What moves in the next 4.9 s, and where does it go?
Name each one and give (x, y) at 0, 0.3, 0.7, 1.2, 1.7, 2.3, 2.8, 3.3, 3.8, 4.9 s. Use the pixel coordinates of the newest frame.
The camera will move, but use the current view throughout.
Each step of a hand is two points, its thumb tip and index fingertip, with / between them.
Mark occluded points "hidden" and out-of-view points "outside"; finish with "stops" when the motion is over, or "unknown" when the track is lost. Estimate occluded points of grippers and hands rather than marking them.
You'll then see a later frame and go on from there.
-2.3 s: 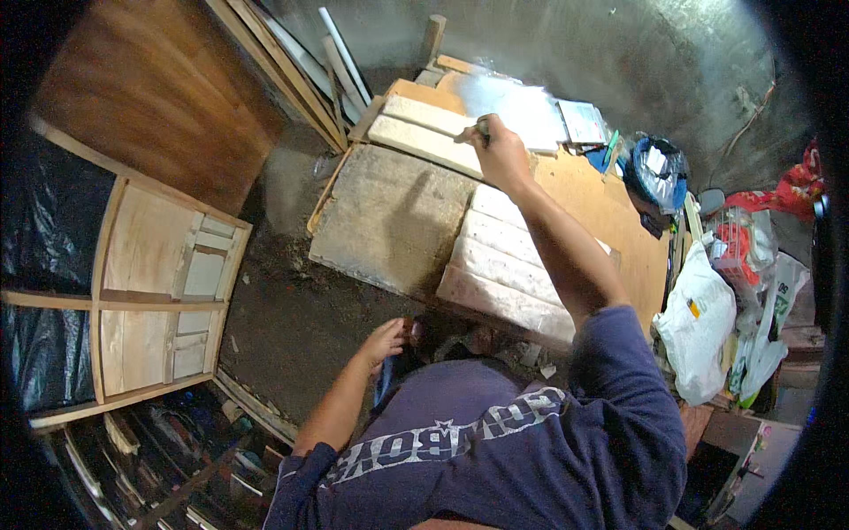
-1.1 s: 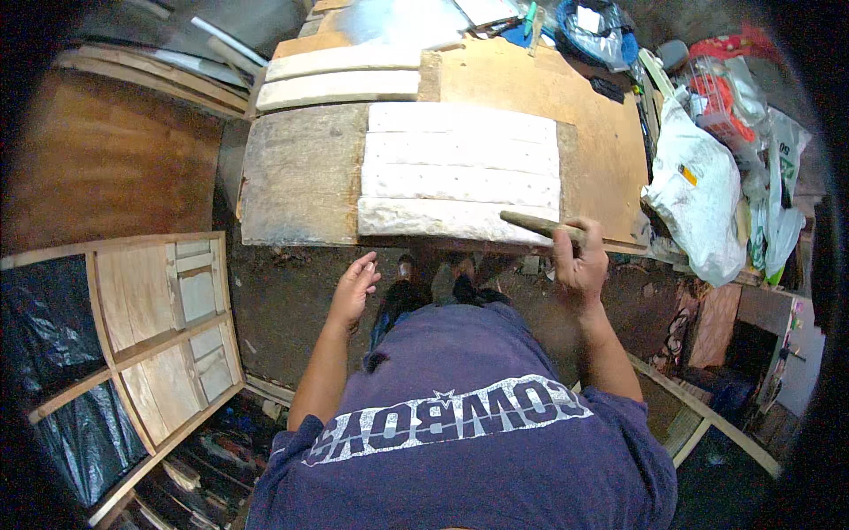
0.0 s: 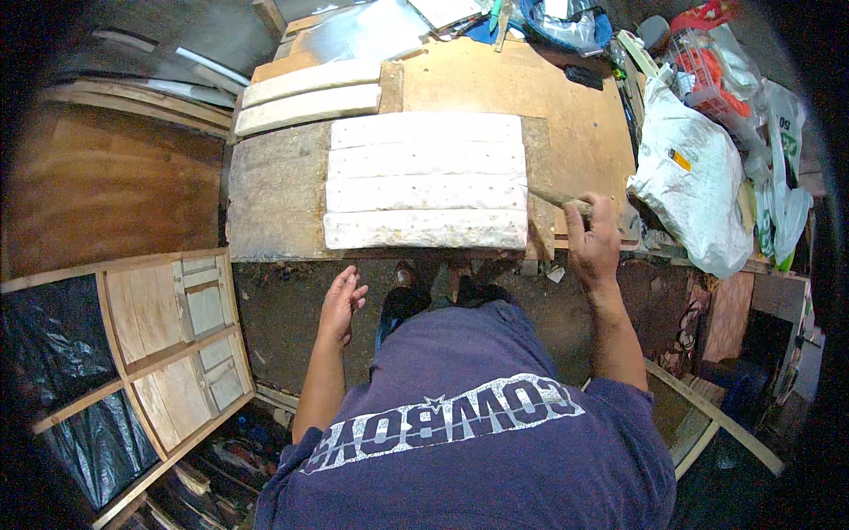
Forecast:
wooden-handled awl: (560, 200) (533, 188) (459, 180) (363, 186) (328, 184) (442, 153) (527, 150) (549, 169) (521, 123) (374, 119)
left hand: (352, 275)/(353, 269) (349, 284)/(351, 274) (344, 291)/(346, 282) (326, 280)/(330, 271) (329, 278)/(333, 269) (338, 277)/(335, 269) (346, 275)/(339, 269) (346, 277)/(337, 269) (344, 284)/(336, 275) (328, 290)/(321, 281)
right hand: (579, 205)/(589, 199) (537, 201)/(548, 187) (476, 189)/(486, 171) (392, 189)/(398, 172) (359, 185)/(365, 171) (471, 150)/(480, 144) (548, 155)/(556, 154) (579, 170)/(587, 167) (527, 131)/(540, 119) (396, 127)/(404, 115)

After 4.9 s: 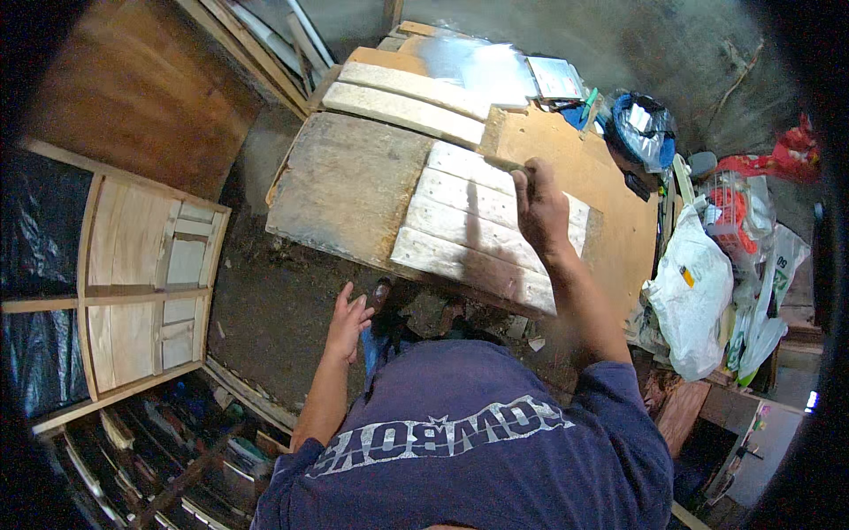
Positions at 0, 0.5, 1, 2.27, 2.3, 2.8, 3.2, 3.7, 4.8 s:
wooden-handled awl: (507, 164) (498, 162) (578, 215) (621, 256) stops
left hand: (362, 297)/(350, 285) (361, 296)/(350, 285) (372, 289)/(358, 277) (431, 292)/(419, 241) (435, 291)/(426, 239) (436, 287)/(447, 238) (426, 290)/(445, 248) (426, 281)/(447, 248) (413, 265)/(412, 232)
right hand: (514, 178)/(523, 171) (515, 167)/(523, 163) (593, 223)/(598, 220) (618, 275)/(628, 272) (615, 277)/(627, 273) (529, 313)/(556, 276) (530, 315)/(546, 282) (549, 316)/(556, 288) (552, 308)/(565, 290)

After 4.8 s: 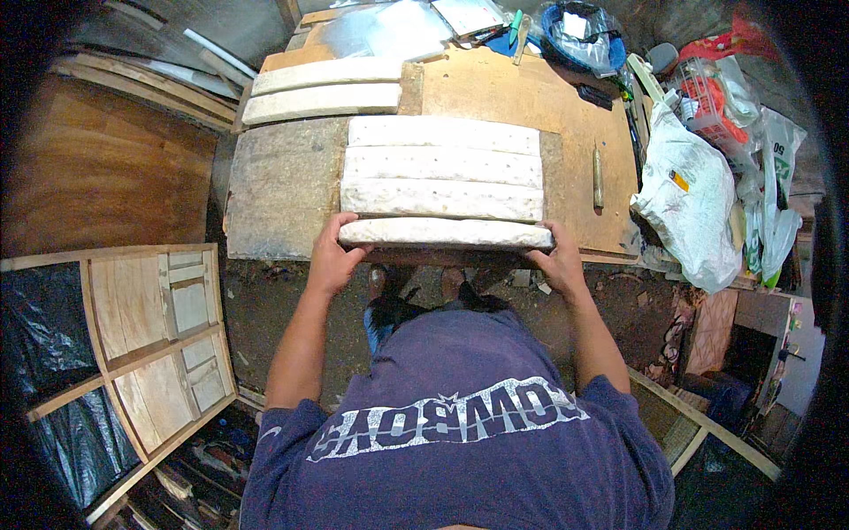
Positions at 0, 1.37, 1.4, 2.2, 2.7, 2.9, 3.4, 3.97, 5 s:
left hand: (366, 248)/(354, 216) (387, 260)/(379, 219) (383, 256)/(374, 218) (337, 198)/(336, 183) (357, 217)/(336, 181) (355, 223)/(344, 184) (358, 221)/(348, 201) (352, 190)/(338, 169) (363, 188)/(358, 157)
right hand: (530, 252)/(539, 229) (491, 260)/(497, 223) (491, 257)/(499, 220) (521, 197)/(531, 201) (524, 215)/(537, 186) (541, 221)/(540, 190) (533, 229)/(536, 215) (535, 181)/(545, 175) (541, 190)/(533, 163)

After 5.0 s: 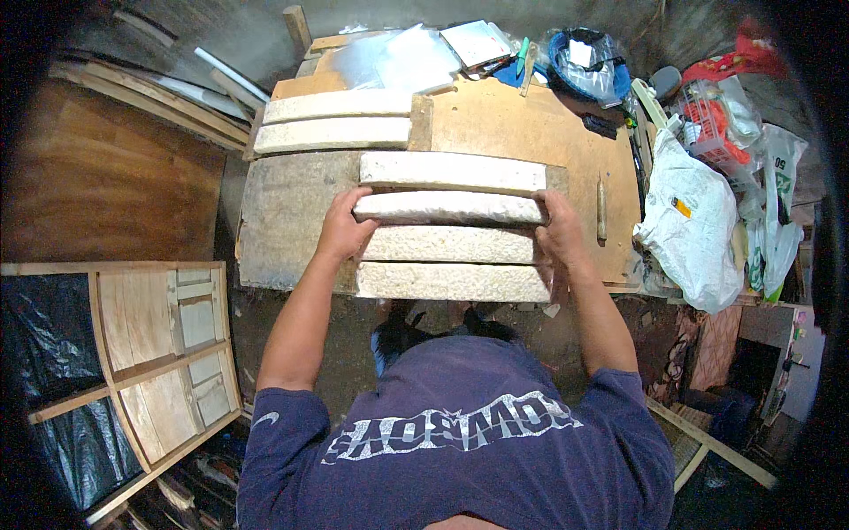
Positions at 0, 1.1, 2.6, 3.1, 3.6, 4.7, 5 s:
left hand: (372, 223)/(367, 192) (391, 190)/(385, 158) (447, 197)/(441, 157) (385, 192)/(378, 152) (396, 180)/(389, 157) (386, 218)/(369, 189) (384, 218)/(365, 192)
right hand: (545, 224)/(538, 198) (510, 189)/(522, 164) (504, 186)/(523, 156) (534, 193)/(534, 160) (533, 186)/(541, 170) (529, 226)/(539, 202) (533, 225)/(544, 200)

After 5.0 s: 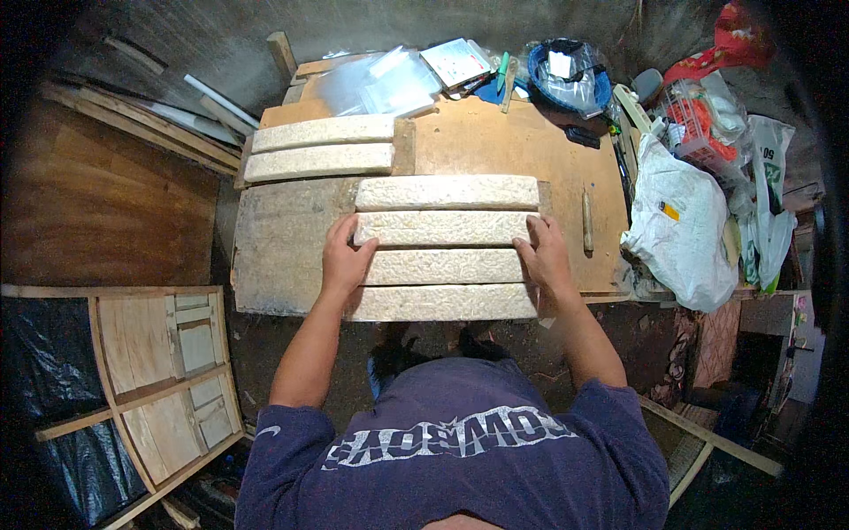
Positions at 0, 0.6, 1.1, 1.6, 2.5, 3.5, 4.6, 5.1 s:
wooden-handled awl: (588, 223) (588, 223) (588, 223) (557, 204) (569, 266) (479, 337) (347, 328) (414, 285)
left hand: (373, 243)/(354, 217) (366, 272)/(347, 247) (394, 321)/(374, 289) (383, 311)/(355, 280) (382, 319)/(351, 291) (372, 319)/(340, 295) (368, 324)/(336, 298) (366, 326)/(336, 299)
right hand: (519, 242)/(530, 218) (525, 271)/(538, 246) (585, 232)/(602, 224) (550, 225)/(554, 225) (593, 271)/(595, 259) (519, 318)/(529, 305) (398, 301)/(401, 287) (463, 260)/(473, 250)

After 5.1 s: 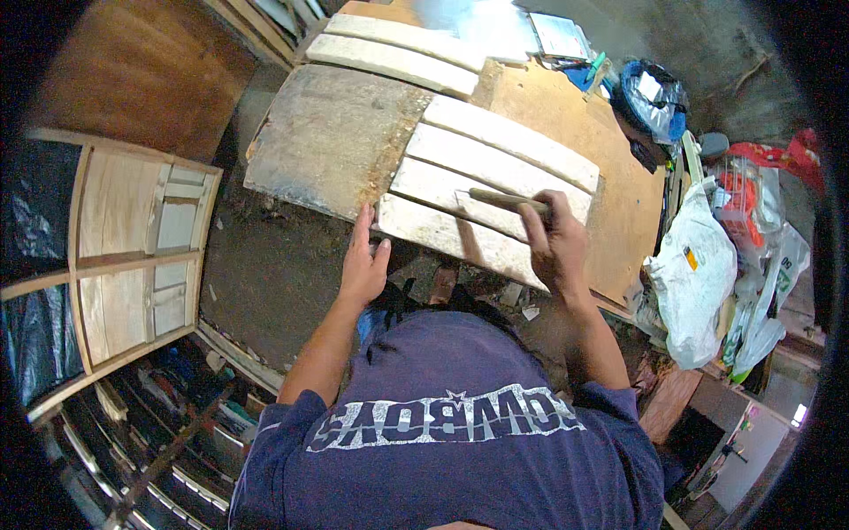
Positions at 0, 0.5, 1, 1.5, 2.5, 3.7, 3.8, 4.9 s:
wooden-handled awl: (507, 201) (578, 241) (596, 262) (634, 252) (547, 173) (487, 116) (486, 120) (602, 174)
right hand: (527, 208)/(539, 202) (597, 251)/(603, 250) (617, 270)/(624, 269) (653, 263)/(660, 265) (559, 184)/(568, 177) (502, 126)/(514, 120) (503, 124)/(514, 120) (622, 180)/(625, 182)

